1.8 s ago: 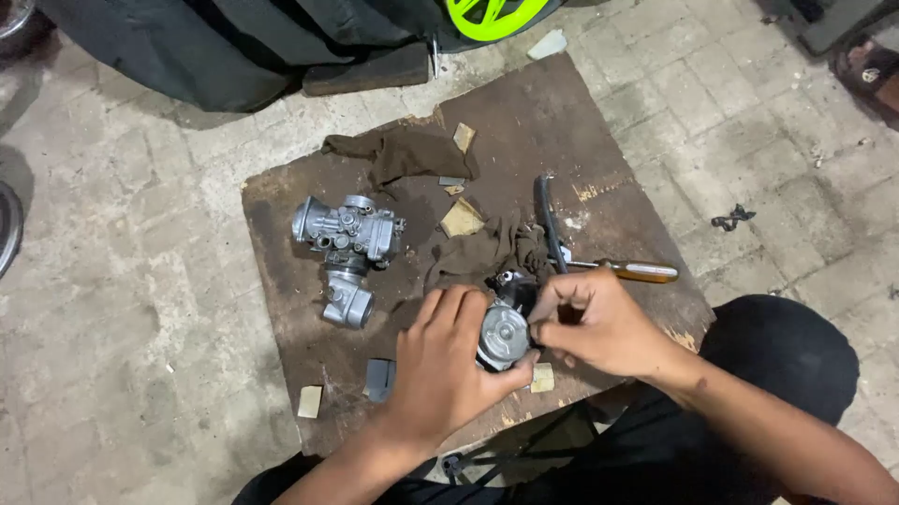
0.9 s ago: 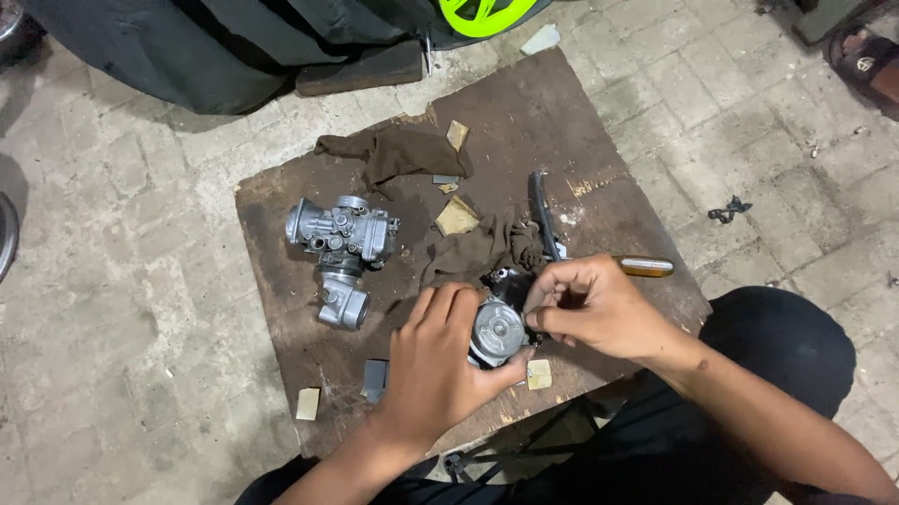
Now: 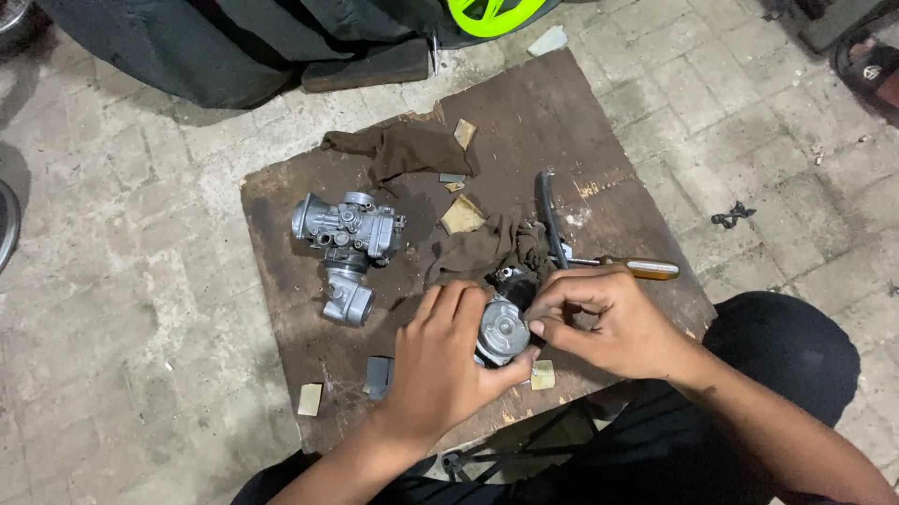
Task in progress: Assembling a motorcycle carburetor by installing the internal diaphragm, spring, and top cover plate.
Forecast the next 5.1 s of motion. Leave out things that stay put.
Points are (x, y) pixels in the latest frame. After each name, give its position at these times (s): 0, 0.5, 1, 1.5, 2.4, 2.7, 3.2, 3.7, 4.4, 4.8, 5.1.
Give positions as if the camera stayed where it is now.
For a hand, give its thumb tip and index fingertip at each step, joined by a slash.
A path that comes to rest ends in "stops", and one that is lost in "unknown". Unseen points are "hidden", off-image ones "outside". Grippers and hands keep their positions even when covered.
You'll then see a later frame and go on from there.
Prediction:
left hand: (525, 349)/(487, 307) (519, 351)/(486, 305) (519, 351)/(488, 303) (525, 354)/(487, 307) (520, 351)/(486, 305) (519, 351)/(486, 308) (529, 388)/(500, 287) (531, 394)/(496, 287) (537, 388)/(491, 289) (530, 384)/(491, 289) (532, 383)/(491, 290)
right hand: (541, 331)/(535, 327) (539, 336)/(530, 325) (545, 338)/(539, 327) (550, 334)/(537, 325) (550, 346)/(558, 333) (544, 349)/(555, 333) (544, 336)/(531, 328) (537, 336)/(532, 328) (541, 340)/(538, 328) (535, 341)/(535, 333) (531, 344)/(529, 335)

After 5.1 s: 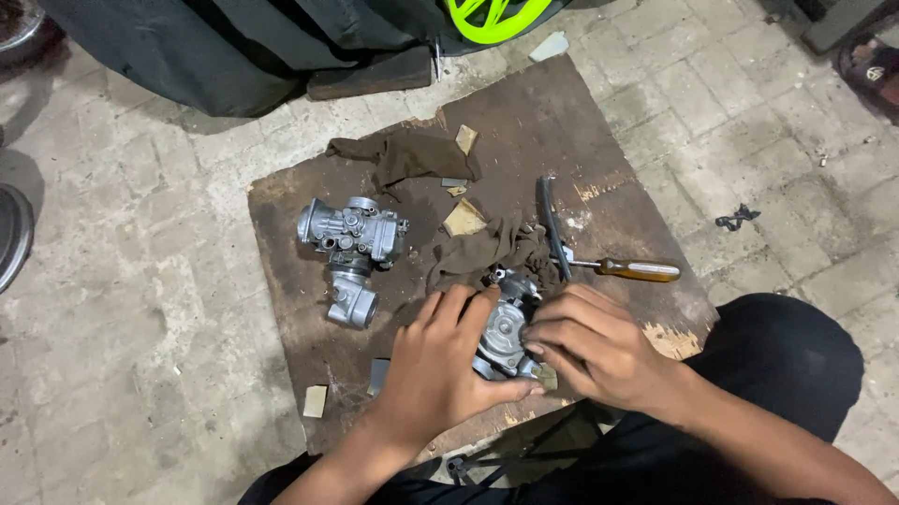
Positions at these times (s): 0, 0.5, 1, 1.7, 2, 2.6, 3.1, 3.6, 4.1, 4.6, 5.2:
left hand: (534, 385)/(493, 293) (544, 390)/(493, 302) (547, 392)/(492, 309) (551, 390)/(492, 312) (552, 389)/(492, 310) (550, 386)/(490, 314) (550, 386)/(489, 316) (553, 384)/(487, 319) (553, 385)/(490, 318) (553, 383)/(483, 322) (545, 384)/(486, 316)
right hand: (532, 347)/(531, 337) (552, 342)/(536, 324) (545, 343)/(538, 334) (548, 344)/(542, 333) (563, 324)/(535, 330) (550, 322)/(530, 324) (549, 325)/(525, 333) (549, 337)/(528, 344) (557, 354)/(529, 344) (550, 328)/(521, 344) (540, 324)/(529, 319)

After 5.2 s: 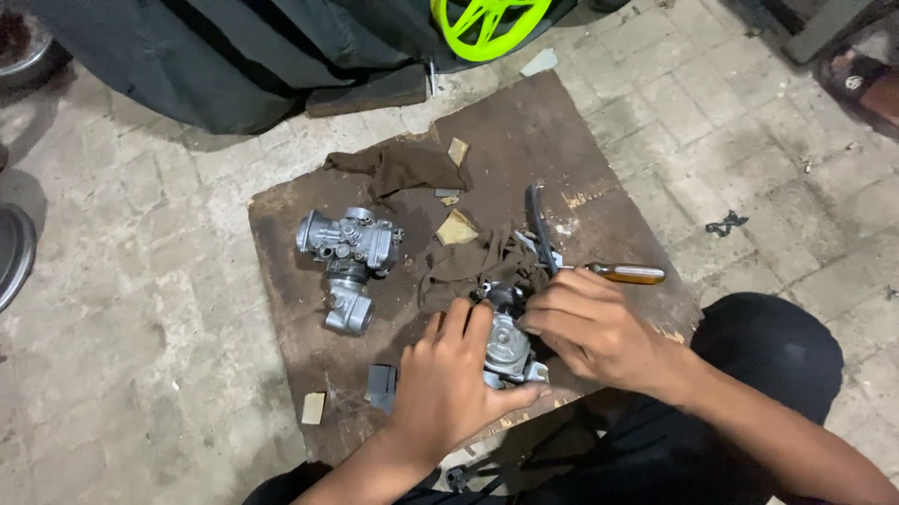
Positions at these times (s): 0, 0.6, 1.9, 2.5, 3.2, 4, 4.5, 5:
carburetor with round silver top cover: (507, 341) (509, 344) (481, 340) (487, 347) stops
left hand: (542, 387)/(484, 321) (539, 392)/(486, 319) (494, 395)/(495, 308) (502, 400)/(495, 315) stops
right hand: (536, 328)/(525, 323) (542, 348)/(537, 339) (516, 335)/(513, 335) (501, 345)/(498, 323) (503, 360)/(503, 321) (505, 353)/(507, 325) stops

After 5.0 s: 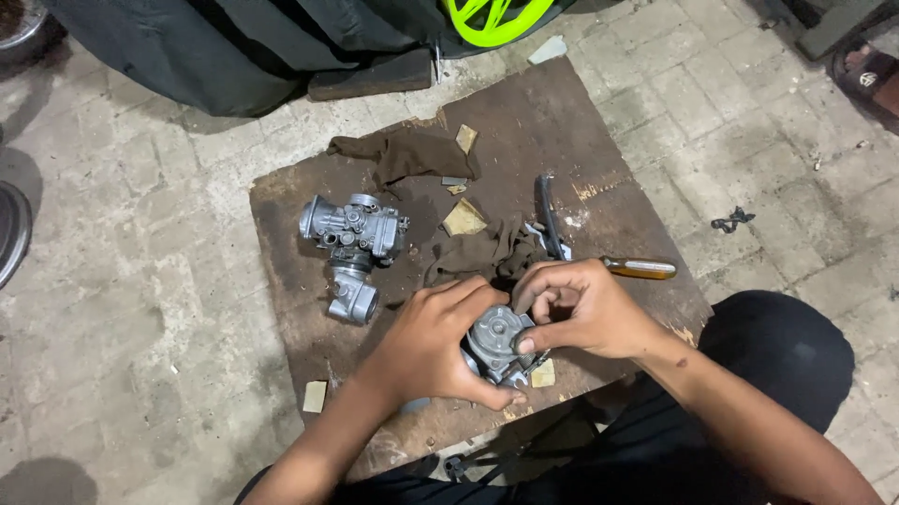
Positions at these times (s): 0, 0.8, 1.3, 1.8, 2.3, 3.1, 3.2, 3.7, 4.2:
carburetor with round silver top cover: (500, 342) (498, 341) (498, 342) (499, 338) (501, 337) (495, 338) (496, 338) (489, 334) (484, 318)
left hand: (510, 396)/(505, 307) (508, 398)/(505, 307) (508, 393)/(502, 310) (510, 391)/(500, 304) (511, 390)/(498, 300) (509, 387)/(498, 303) (507, 394)/(499, 303) (503, 389)/(495, 300) (504, 370)/(488, 286)
right hand: (519, 348)/(521, 317) (520, 345)/(524, 321) (525, 334)/(521, 326) (535, 343)/(519, 330) (536, 333)/(519, 323) (525, 348)/(510, 340) (527, 338)/(515, 334) (523, 324)/(513, 322) (521, 316)/(509, 311)

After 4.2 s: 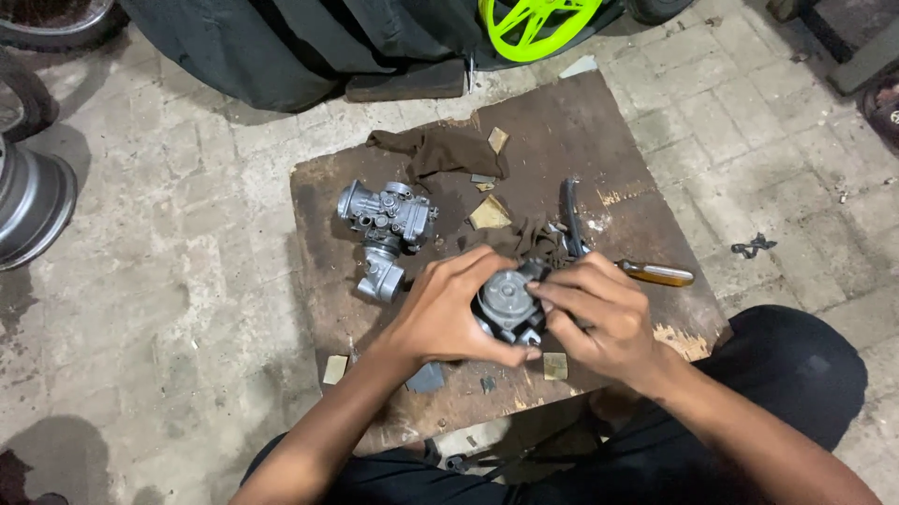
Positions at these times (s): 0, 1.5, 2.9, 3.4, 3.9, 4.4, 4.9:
carburetor with round silver top cover: (510, 302) (510, 278) stops
left hand: (526, 352)/(515, 273) (531, 327)/(501, 249) (538, 317)/(506, 265) (538, 323)/(509, 264) stops
right hand: (547, 301)/(535, 296) (531, 305)/(531, 311) (538, 292)/(539, 298) (542, 289)/(536, 292) (540, 282)/(538, 288) (534, 302)/(528, 299) (532, 290)/(529, 287)

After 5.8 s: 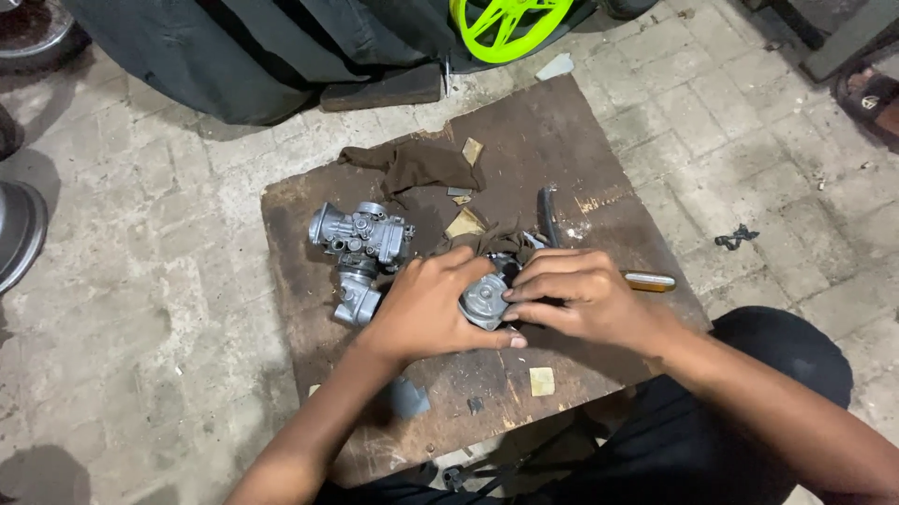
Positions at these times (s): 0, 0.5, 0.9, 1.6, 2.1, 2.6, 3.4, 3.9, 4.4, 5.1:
right hand: (508, 308)/(516, 305) (504, 312)/(512, 303) (501, 315)/(508, 300) (497, 322)/(517, 303) (496, 325)/(515, 315) (490, 324)/(515, 311) (484, 323)/(506, 310) (489, 323)/(504, 312) (505, 317)/(520, 306) (510, 309)/(514, 306)

